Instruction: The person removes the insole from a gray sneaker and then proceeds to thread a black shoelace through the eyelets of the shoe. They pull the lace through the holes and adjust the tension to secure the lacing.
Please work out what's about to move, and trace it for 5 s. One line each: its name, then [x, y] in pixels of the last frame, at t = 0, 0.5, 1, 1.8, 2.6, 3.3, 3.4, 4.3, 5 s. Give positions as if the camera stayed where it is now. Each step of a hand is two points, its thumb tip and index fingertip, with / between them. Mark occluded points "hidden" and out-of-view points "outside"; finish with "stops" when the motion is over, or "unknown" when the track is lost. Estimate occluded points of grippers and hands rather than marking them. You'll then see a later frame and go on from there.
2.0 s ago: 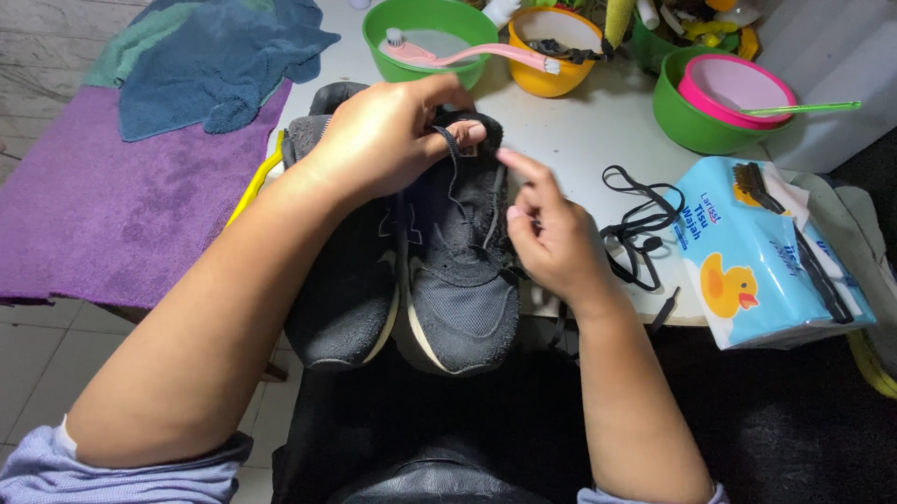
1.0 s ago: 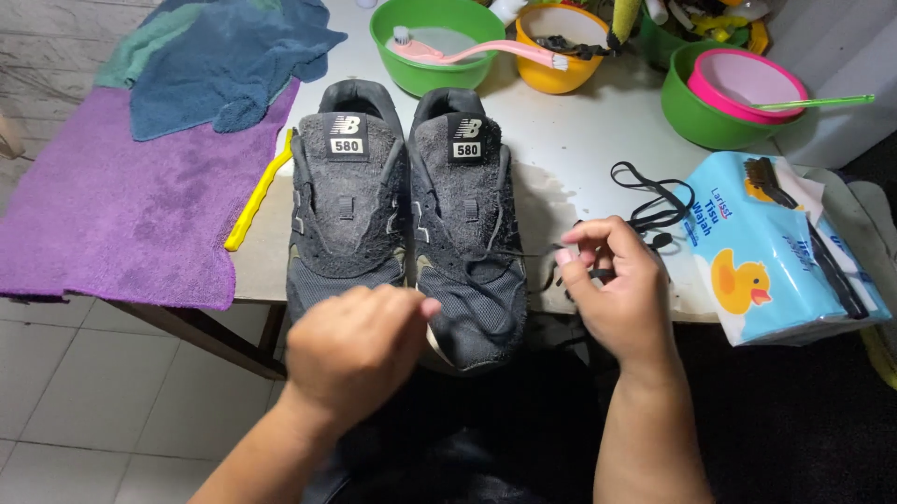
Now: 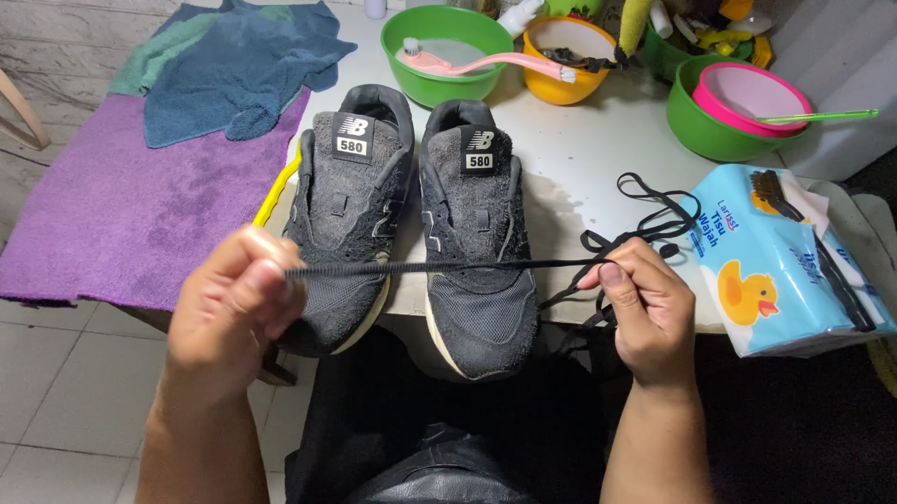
gray New Balance sneaker: [476, 241] [476, 241] [476, 241] [478, 222] [474, 225] stops
black shoelace: [476, 266] [429, 266] [503, 336] [542, 341] [452, 292] hidden hidden [467, 389] hidden
left hand: [274, 271]/[275, 296] [232, 221]/[243, 209] [444, 283]/[418, 308] [447, 278]/[420, 310] [449, 288]/[429, 305] [450, 294]/[436, 315] [449, 297]/[435, 320] [448, 286]/[426, 319] [451, 289]/[437, 311]
right hand: [605, 266]/[582, 288] [542, 296]/[553, 317] [544, 275]/[538, 269] [500, 251]/[475, 253] [485, 273]/[473, 268] [465, 295]/[466, 285] stops

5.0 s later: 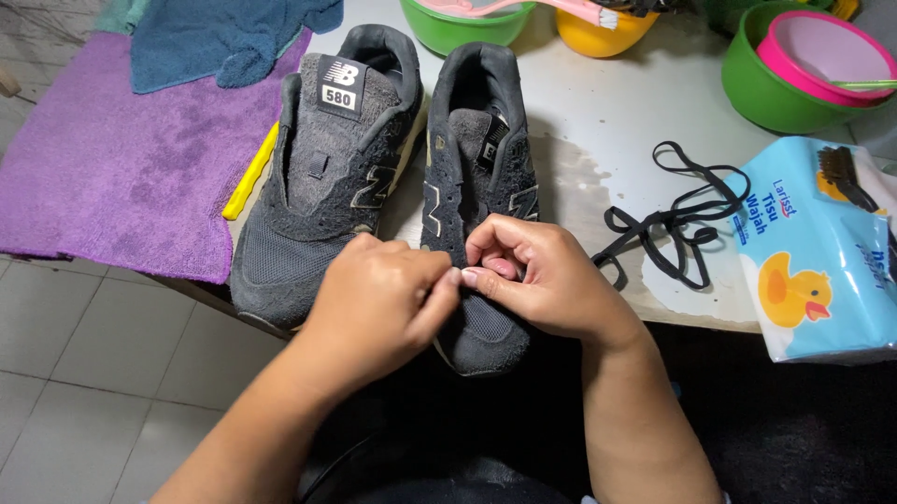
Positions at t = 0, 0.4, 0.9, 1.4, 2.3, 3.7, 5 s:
gray New Balance sneaker: [478, 207] [482, 207] [480, 204] [478, 210] [469, 203] [498, 233] [493, 219]
black shoelace: hidden hidden hidden hidden [450, 253] [522, 277] [607, 271]
left hand: [451, 278]/[435, 300] [446, 281]/[464, 210] [447, 275]/[447, 240] [444, 266]/[448, 236] [441, 255]/[447, 236] [390, 252]/[397, 266] [496, 272]/[480, 261]
right hand: [468, 278]/[466, 270] [476, 260]/[479, 268] [468, 253]/[458, 258] [467, 262]/[458, 268] [489, 236]/[471, 221] [676, 257]/[683, 290] [670, 219]/[686, 244]

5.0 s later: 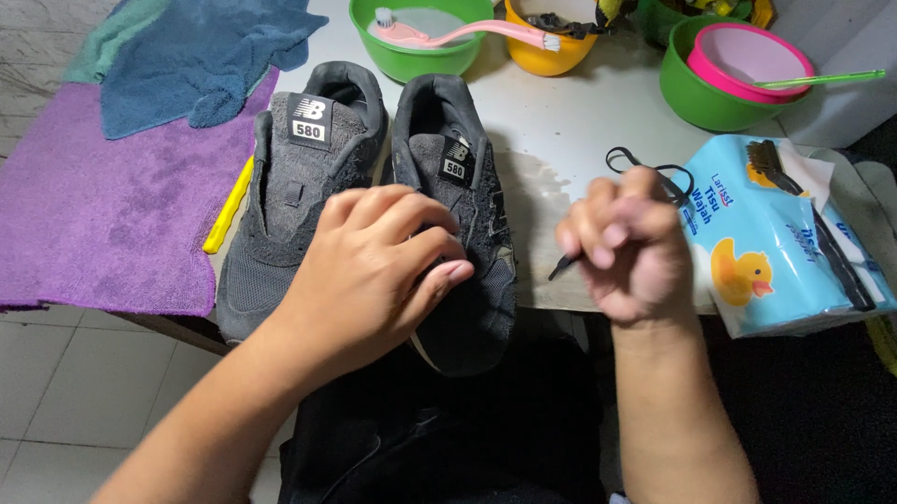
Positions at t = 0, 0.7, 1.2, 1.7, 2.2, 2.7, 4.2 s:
black shoelace: [568, 263] [503, 342] [455, 345] [463, 346] [479, 344] [508, 266] [500, 260]
left hand: [467, 272]/[453, 265] [461, 247]/[473, 239] [467, 256]/[474, 243] [465, 255]/[468, 257] [469, 262]/[473, 250] [455, 191]/[451, 193] [476, 161]/[469, 158]
right hand: [616, 211]/[632, 232] [551, 280]/[548, 272] [505, 274]/[513, 290] [490, 273]/[492, 277] [484, 270]/[486, 213] [477, 221]/[491, 221] [476, 181]/[469, 188]

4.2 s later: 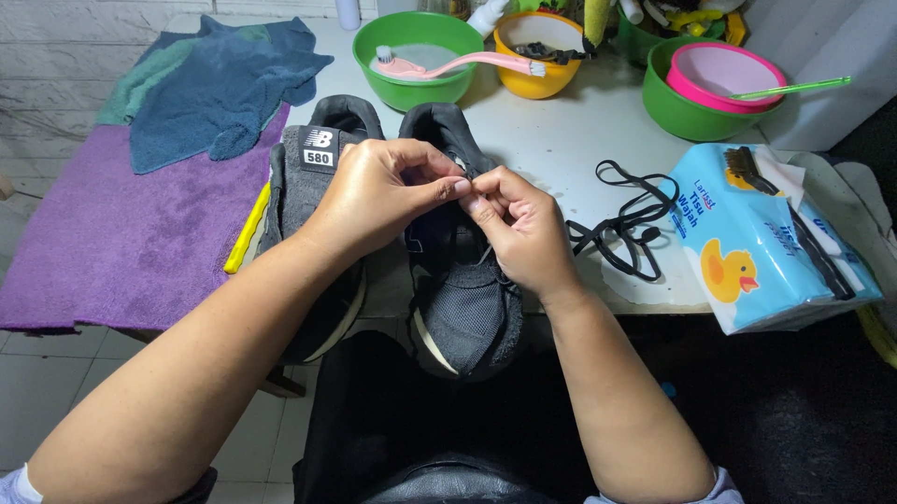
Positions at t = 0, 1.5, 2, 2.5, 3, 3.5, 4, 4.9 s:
gray New Balance sneaker: [460, 249] [513, 238] [543, 160] [470, 187] [475, 179] [456, 186] [442, 185] [473, 249]
black shoelace: [493, 266] [553, 270] [590, 266] [629, 246] [507, 295] [656, 225] [522, 276] [557, 234]
left hand: [467, 177]/[461, 175] [444, 232]/[459, 211] [462, 273]/[477, 211] [391, 269]/[428, 230] [394, 253]/[422, 265] [395, 258]/[433, 257] [374, 268]/[422, 226] [429, 275]/[470, 284]
right hand: [469, 196]/[463, 202] [605, 250]/[590, 243] [648, 257]/[630, 264] [855, 187]/[839, 215] [498, 278]/[502, 277] [829, 177]/[801, 222] [555, 288]/[564, 283] [602, 159]/[595, 231]

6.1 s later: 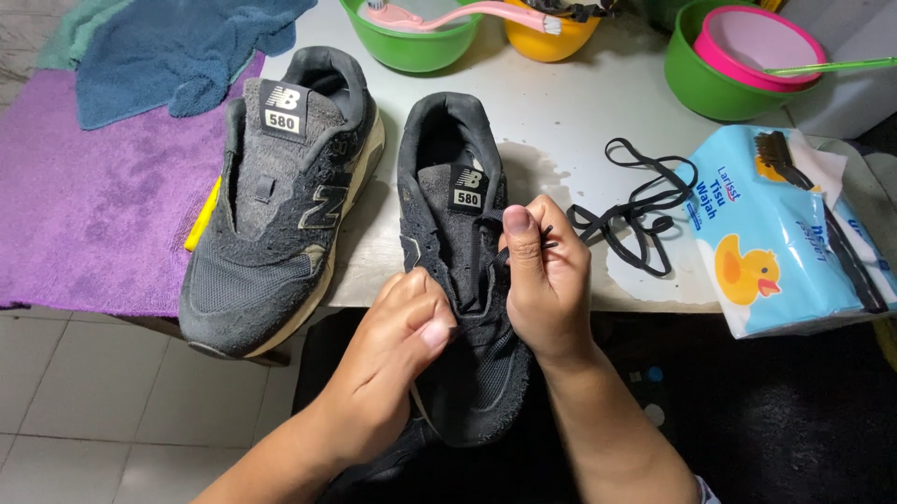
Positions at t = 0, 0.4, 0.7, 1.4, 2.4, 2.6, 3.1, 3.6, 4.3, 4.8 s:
gray New Balance sneaker: [462, 273] [461, 269] [461, 270] [461, 276] [470, 264] [468, 266] [467, 273] [468, 268] [472, 262] [478, 264]
black shoelace: [493, 245] [491, 250] [492, 253] [494, 254] [489, 198] [507, 193] [484, 181] [494, 153] [493, 174] [523, 164]
left hand: [442, 322]/[437, 352] [448, 335]/[428, 336] [433, 325]/[413, 314] [443, 347]/[452, 353] [460, 315]/[458, 312] [465, 314]/[464, 301] [462, 332]/[440, 291] [482, 314]/[468, 305] [466, 313]/[459, 315] [497, 322]/[473, 315]
right hand: [519, 211]/[519, 255] [520, 216]/[520, 258] [523, 217]/[524, 261] [524, 215]/[523, 258] [500, 87]/[506, 136] [522, 74]/[518, 110] [498, 88]/[531, 144] [442, 143]/[501, 185] [452, 168]/[497, 202] [483, 142]/[520, 184]

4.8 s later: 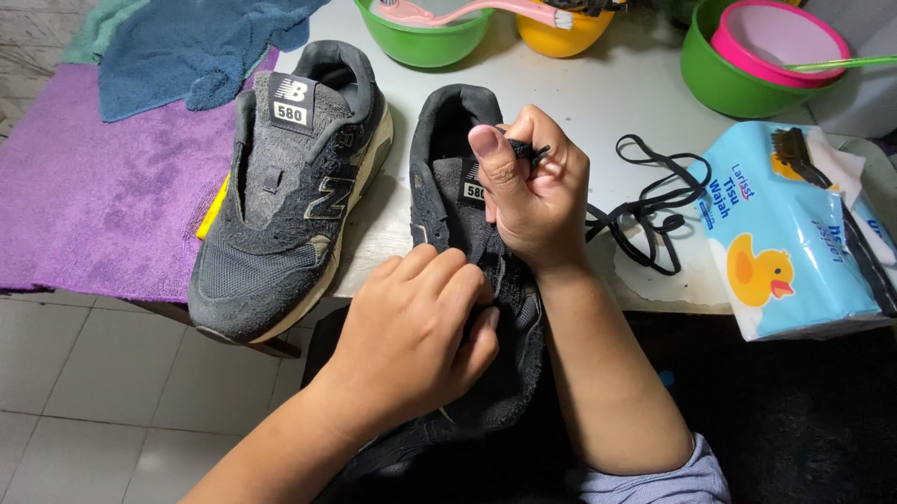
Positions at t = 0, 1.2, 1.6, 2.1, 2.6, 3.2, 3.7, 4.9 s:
gray New Balance sneaker: [476, 255] [464, 249] [460, 247] [466, 249] [463, 245] [464, 248] [467, 250] [454, 258]
black shoelace: [521, 154] [503, 189] [470, 215] [496, 208] [506, 181] [505, 168] [520, 195] [381, 257]
left hand: [493, 313]/[470, 305] [485, 317]/[485, 306] [483, 315]/[481, 319] [499, 311]/[487, 313] [495, 320]/[495, 291] [482, 326]/[446, 252] [461, 281]/[448, 269] [264, 262]/[306, 282]
right hand: [481, 131]/[518, 175] [536, 40]/[539, 127] [463, 111]/[501, 165] [488, 111]/[514, 165] [521, 22]/[523, 82] outside/[544, 58] [524, 30]/[562, 113] [451, 303]/[455, 303]

